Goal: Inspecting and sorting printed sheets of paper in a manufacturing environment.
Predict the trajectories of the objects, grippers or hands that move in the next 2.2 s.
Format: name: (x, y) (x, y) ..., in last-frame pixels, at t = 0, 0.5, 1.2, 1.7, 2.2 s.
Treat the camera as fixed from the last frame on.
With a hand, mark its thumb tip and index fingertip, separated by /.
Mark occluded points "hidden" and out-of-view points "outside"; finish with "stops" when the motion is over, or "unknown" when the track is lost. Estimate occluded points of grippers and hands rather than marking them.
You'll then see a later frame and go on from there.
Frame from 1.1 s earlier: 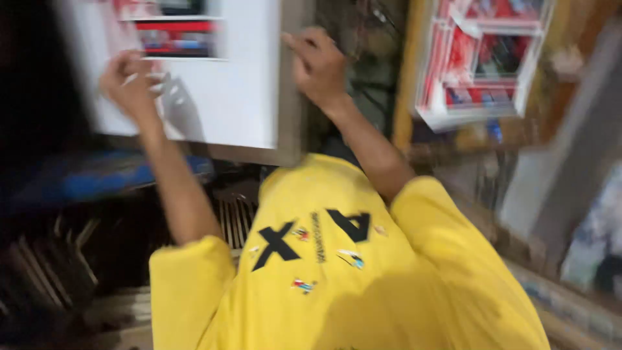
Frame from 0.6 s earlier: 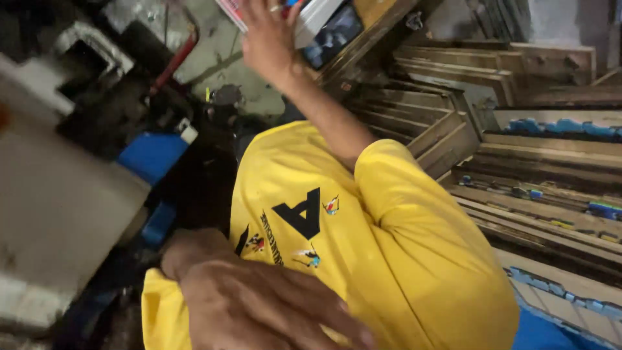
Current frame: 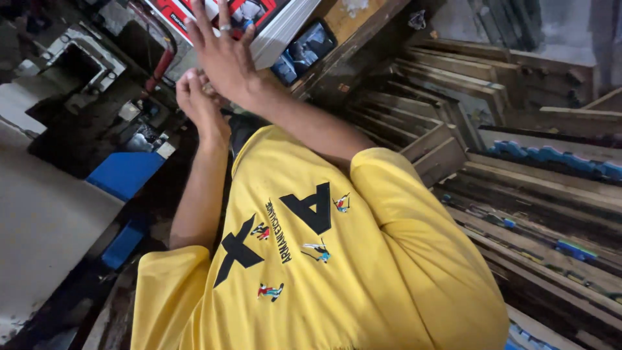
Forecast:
red and white printed sheet: (228, 10) (187, 53) (50, 78) hidden hidden
left hand: (193, 75)/(201, 74) (183, 42)/(196, 42) (66, 84)/(72, 92) (57, 199)/(59, 199) (229, 79)/(235, 79)

